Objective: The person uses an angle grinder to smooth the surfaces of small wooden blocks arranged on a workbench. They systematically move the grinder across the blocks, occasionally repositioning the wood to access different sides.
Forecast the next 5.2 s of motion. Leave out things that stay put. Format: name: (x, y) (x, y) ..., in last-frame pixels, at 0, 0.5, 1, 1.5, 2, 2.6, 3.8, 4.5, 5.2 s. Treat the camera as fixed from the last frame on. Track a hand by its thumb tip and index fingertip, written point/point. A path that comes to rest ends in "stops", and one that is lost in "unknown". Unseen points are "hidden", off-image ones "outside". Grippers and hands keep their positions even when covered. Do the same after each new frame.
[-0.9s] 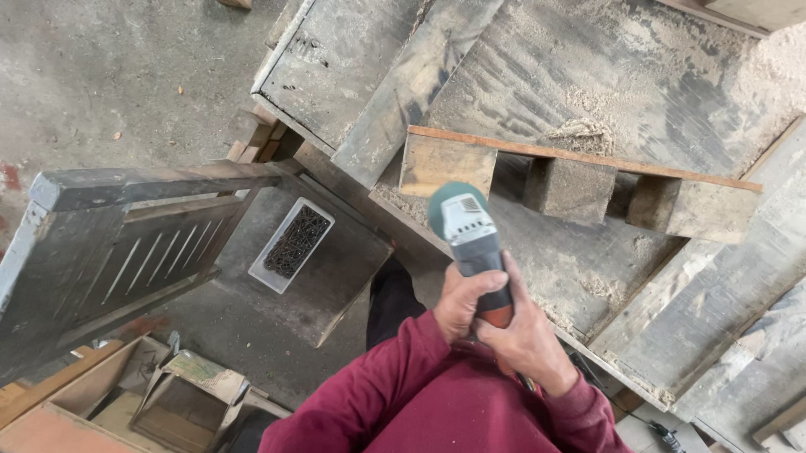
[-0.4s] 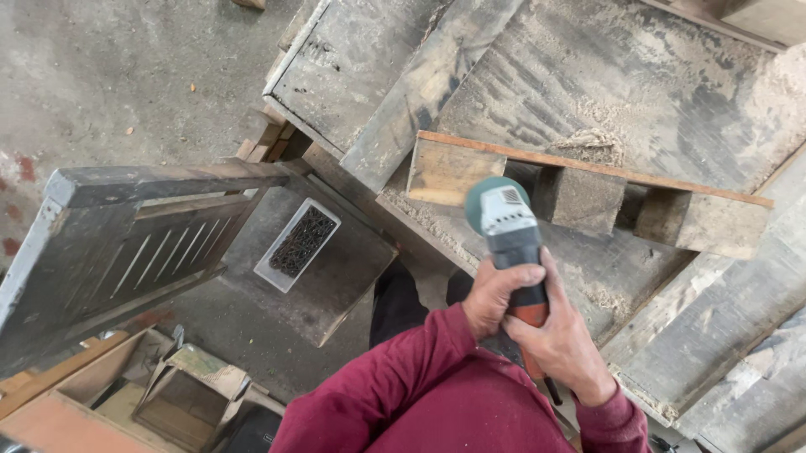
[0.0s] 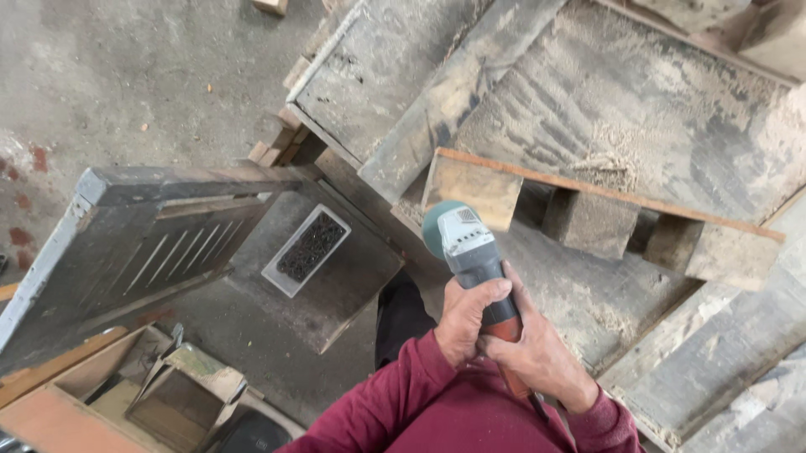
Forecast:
angle grinder with green disc: (476, 267) (493, 241) (493, 211) (494, 203) (541, 219) (565, 224) (509, 206) (488, 211) (481, 240)
left hand: (501, 280)/(501, 264) (519, 252)/(519, 235) (518, 223)/(522, 212) (516, 210)/(522, 199) (566, 231)/(568, 220) (591, 235)/(592, 225) (529, 215)/(536, 204) (512, 227)/(519, 216) (505, 262)/(512, 251)
right hand: (485, 336)/(507, 252) (496, 312)/(528, 226) (500, 283)/(533, 205) (506, 274)/(532, 187) (544, 290)/(580, 207) (565, 294)/(604, 216) (520, 273)/(547, 190) (505, 287)/(529, 205) (497, 317)/(515, 231)

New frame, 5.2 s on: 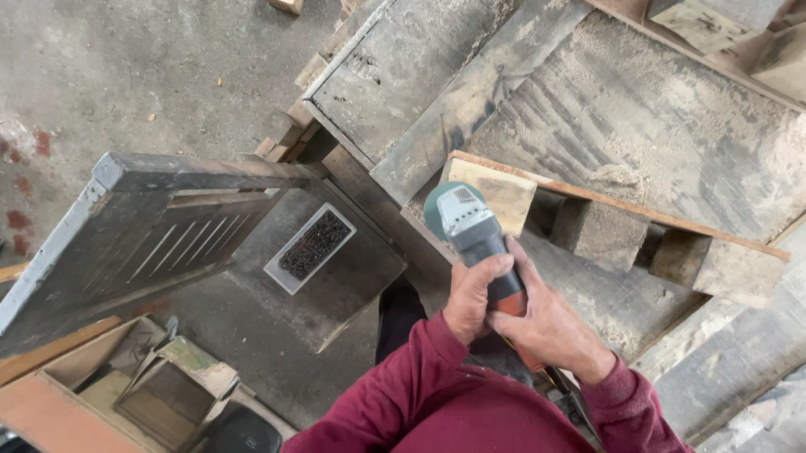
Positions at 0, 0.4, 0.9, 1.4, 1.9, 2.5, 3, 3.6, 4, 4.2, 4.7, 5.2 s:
angle grinder with green disc: (480, 248) (511, 257) (506, 247) (560, 253) (510, 259) (536, 267) (477, 263) (512, 283) (491, 276) (464, 268) (503, 281) (528, 281)
left hand: (503, 270)/(510, 260) (532, 273)/(534, 260) (529, 262)/(536, 247) (582, 269)/(584, 256) (531, 276)/(533, 262) (560, 288)/(560, 275) (496, 281)/(503, 270) (532, 307)/(536, 294) (511, 299)/(516, 286) (483, 287)/(488, 277) (523, 303)/(524, 289) (550, 303)/(549, 292)
right hand: (492, 325)/(514, 240) (514, 324)/(546, 246) (518, 316)/(548, 238) (550, 316)/(598, 246) (511, 329)/(544, 251) (528, 333)/(574, 268) (483, 333)/(511, 251) (503, 347)/(545, 281) (488, 339)/(526, 272) (468, 333)/(497, 261) (496, 343)/(533, 276) (516, 343)/(556, 281)

